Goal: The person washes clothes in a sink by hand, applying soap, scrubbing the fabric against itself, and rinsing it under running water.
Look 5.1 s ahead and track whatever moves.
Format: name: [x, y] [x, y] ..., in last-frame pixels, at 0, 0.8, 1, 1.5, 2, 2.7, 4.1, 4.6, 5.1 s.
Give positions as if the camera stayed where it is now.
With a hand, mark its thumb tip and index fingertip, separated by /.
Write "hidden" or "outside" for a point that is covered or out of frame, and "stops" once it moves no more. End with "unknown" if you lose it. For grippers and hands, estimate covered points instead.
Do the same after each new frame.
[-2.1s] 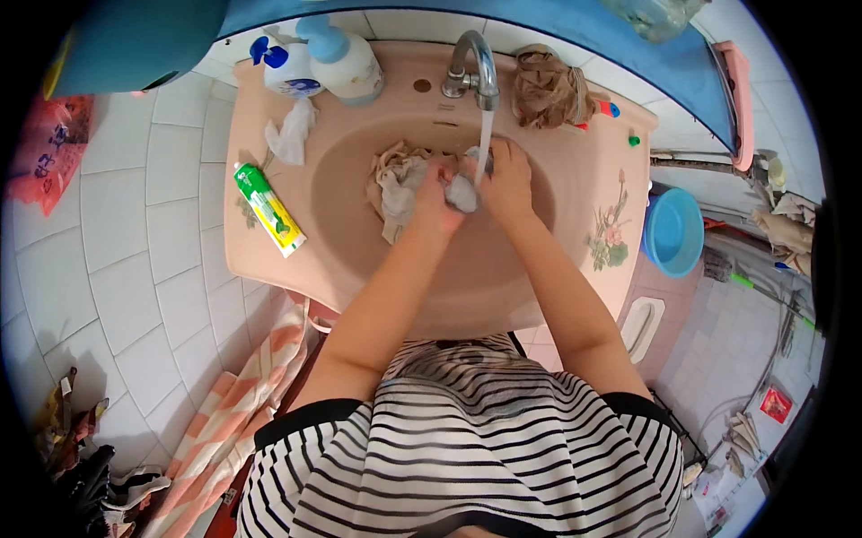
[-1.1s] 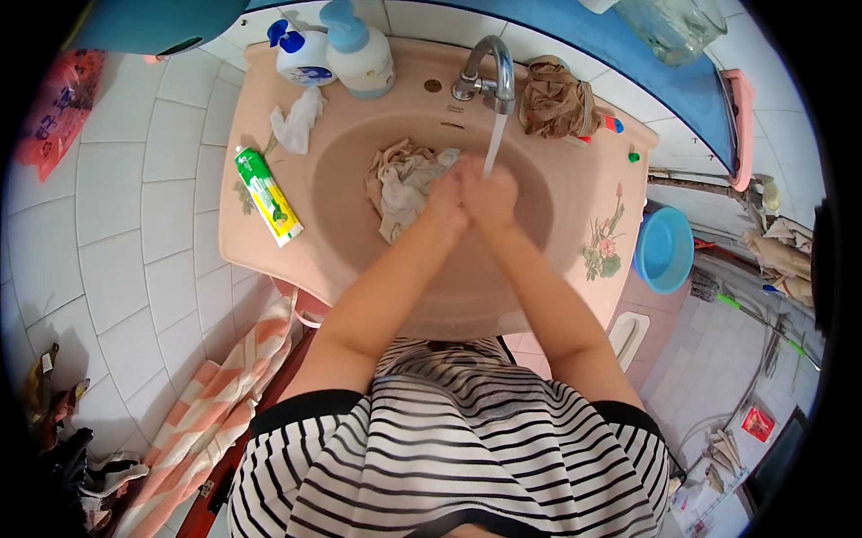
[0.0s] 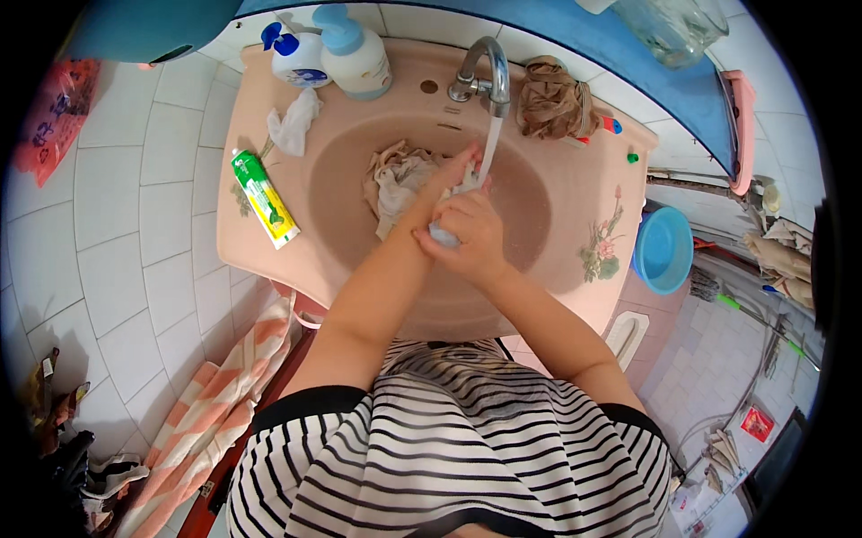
light blue patterned cloth: [454, 208] [454, 215] [474, 196] [471, 188] [460, 170] [472, 160] [475, 191] [460, 202] [460, 167]
left hand: [469, 147]/[481, 158] [458, 155]/[470, 161] [449, 164]/[461, 172] [464, 157]/[486, 169] [455, 158]/[463, 166] [437, 141]/[475, 146] [447, 146]/[455, 160] [458, 167]/[475, 175] [455, 158]/[474, 165]
right hand: [428, 226]/[442, 217] [430, 210]/[446, 203] [483, 161]/[492, 160] [440, 209]/[452, 207] [445, 178]/[460, 189] [483, 170]/[483, 165] [484, 162]/[491, 156] [437, 209]/[439, 200] [443, 193]/[449, 199]

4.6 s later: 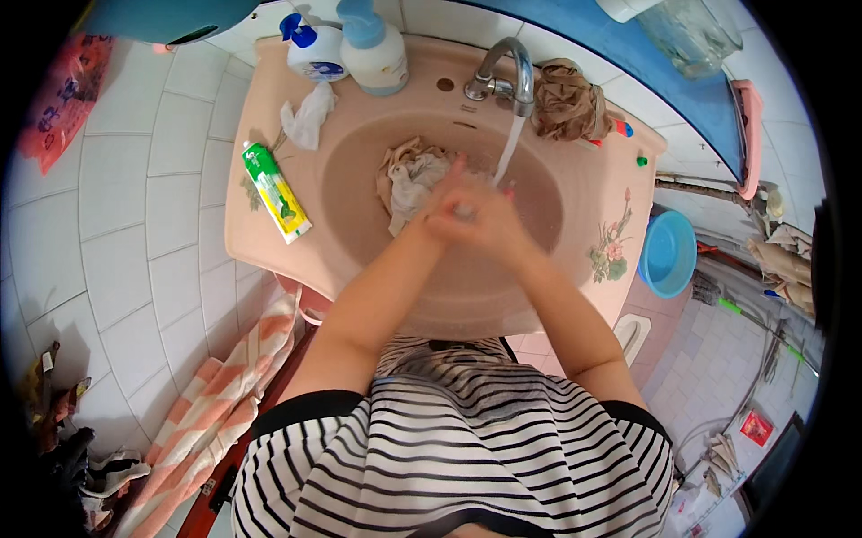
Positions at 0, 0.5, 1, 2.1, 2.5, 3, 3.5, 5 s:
light blue patterned cloth: [467, 202] [468, 167] [491, 175] [475, 198] [481, 189] [485, 171] hidden [498, 191]
left hand: [465, 167]/[481, 175] [462, 157]/[481, 164] [463, 150]/[495, 153] [462, 151]/[469, 160] [465, 154]/[471, 162] [443, 162]/[465, 180] [474, 152]/[491, 161] [487, 153]/[502, 159]
right hand: [447, 209]/[447, 200] [452, 192]/[457, 198] [500, 161]/[506, 161] [458, 196]/[468, 189] [464, 187]/[475, 182] [488, 164]/[490, 158] [476, 168]/[482, 178] [499, 156]/[507, 156]

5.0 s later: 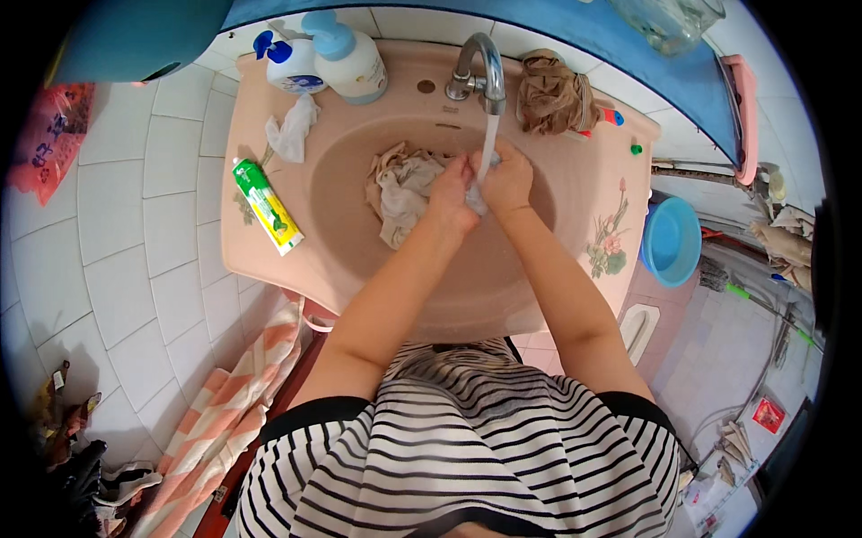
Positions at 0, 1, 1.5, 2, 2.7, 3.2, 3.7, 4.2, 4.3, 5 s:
light blue patterned cloth: [477, 191] [438, 200] [443, 185] [452, 169] [465, 169] [454, 191] [464, 212] [415, 284] [417, 278] [563, 273]
left hand: [462, 153]/[478, 157] [448, 165]/[463, 168] [440, 155]/[456, 161] [425, 146]/[437, 145] [484, 181]/[492, 163] [486, 204]/[490, 188] [452, 220]/[460, 198] [434, 289]/[430, 280] [442, 291]/[438, 283] [449, 250]/[453, 212]
right hand: [474, 155]/[483, 154] [418, 207]/[417, 192] [421, 217]/[431, 216] [461, 198]/[459, 153] [477, 171]/[474, 144] [488, 180]/[471, 154] [456, 220]/[463, 211] [434, 262]/[426, 236] [441, 259]/[439, 244] [548, 286]/[577, 271]

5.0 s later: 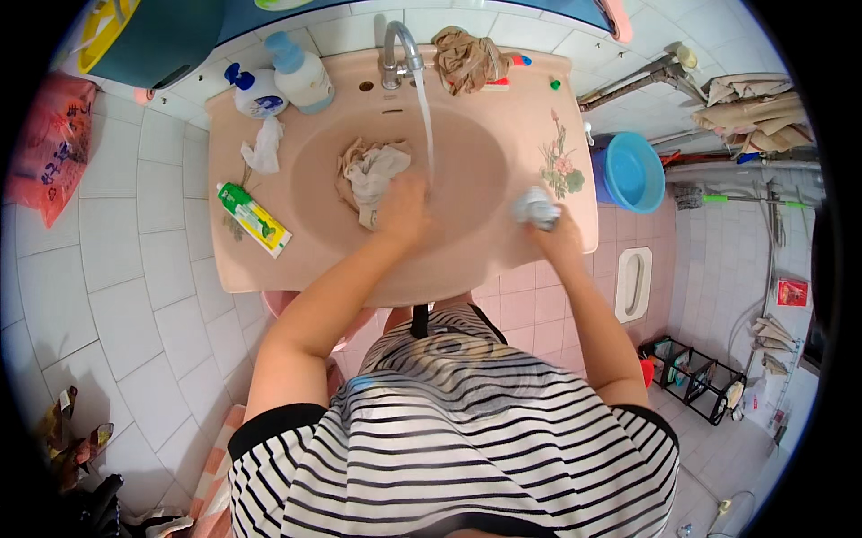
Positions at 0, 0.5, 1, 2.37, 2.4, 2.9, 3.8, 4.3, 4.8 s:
light blue patterned cloth: [536, 207] [571, 205] stops
off-white cloth: [377, 176] [379, 164] [369, 220] [350, 180] [352, 181] [361, 172] [376, 180] [362, 180] [357, 208]
green and white oval soap dish: hidden hidden outside outside outside [438, 135] [433, 94] outside outside
left hand: [428, 217]/[423, 182] [359, 162]/[358, 160] [346, 202]/[355, 201] [343, 213]/[340, 159] [343, 212]/[340, 159] [331, 170]/[355, 147] [357, 178]/[373, 161] [356, 192]/[366, 164] [342, 163]/[365, 146]
right hand: [527, 223]/[549, 205] [500, 146]/[497, 151] [420, 38]/[413, 49] outside outside [360, 169]/[341, 161] [438, 107]/[433, 115] outside/[375, 16] [334, 183]/[333, 173]

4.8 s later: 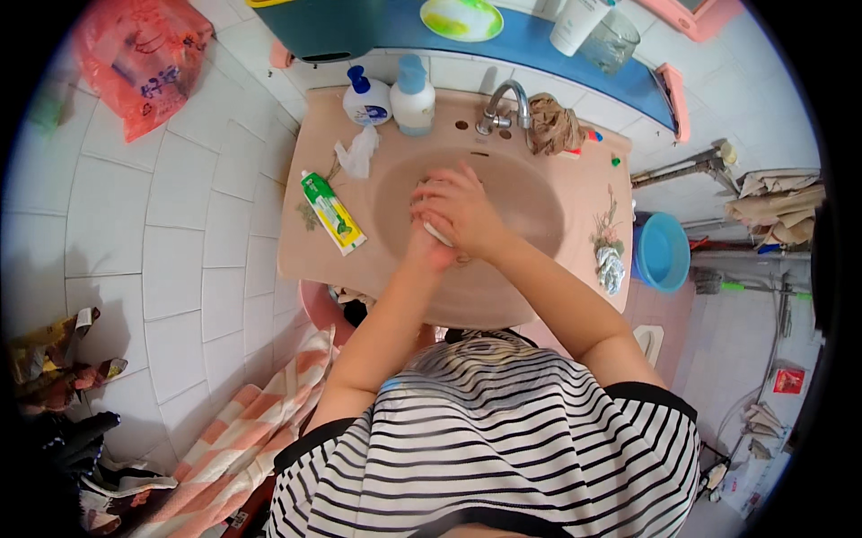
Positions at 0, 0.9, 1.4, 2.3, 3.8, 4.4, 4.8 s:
off-white cloth: [436, 231] [452, 214] [457, 207] [454, 253] [460, 250] [456, 200] [460, 226]
left hand: [429, 188]/[453, 179] [426, 193]/[450, 193] [442, 192]/[470, 184] [440, 194]/[480, 187] [413, 186]/[483, 198] [456, 199]/[478, 199] [454, 201]/[477, 193]
right hand: [429, 204]/[427, 195] [453, 193]/[452, 187] [445, 246]/[444, 234] [450, 191]/[442, 186] [464, 201]/[471, 198] [462, 202]/[466, 198] [445, 185]/[446, 186]

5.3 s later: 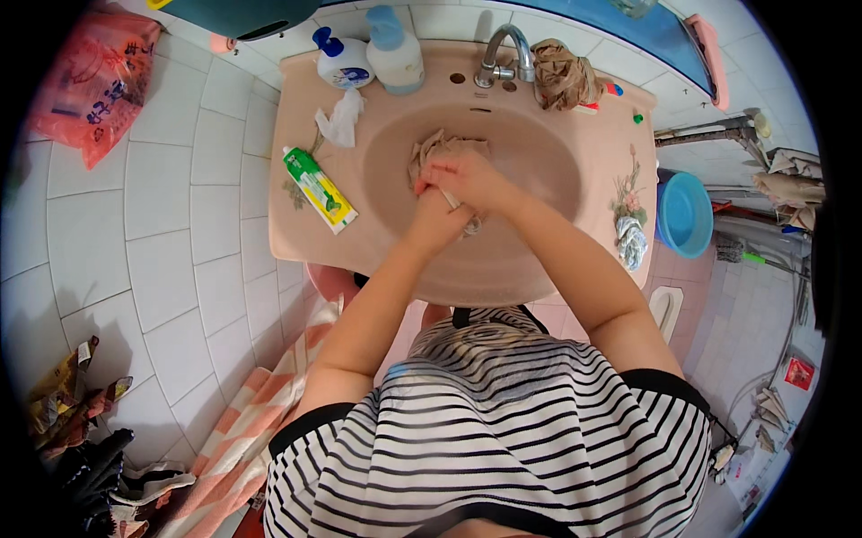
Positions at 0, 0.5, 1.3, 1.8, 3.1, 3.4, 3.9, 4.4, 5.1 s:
off-white cloth: [458, 208] [432, 174] [467, 182] [447, 218] [460, 182] [458, 181] [457, 181] [472, 165] [454, 186]
left hand: [471, 200]/[478, 188] [435, 177]/[446, 163] [470, 212]/[478, 179] [436, 177]/[460, 182] [454, 162]/[472, 171] [438, 167]/[457, 170] [451, 162]/[479, 160] [464, 162]/[481, 172] [439, 157]/[468, 164]
right hand: [427, 175]/[424, 185] [445, 182]/[441, 181] [465, 165]/[467, 149] [410, 270]/[427, 265] [428, 212]/[438, 206] [429, 196]/[438, 191] [456, 180]/[459, 180] [439, 204]/[446, 200] [427, 194]/[427, 184]

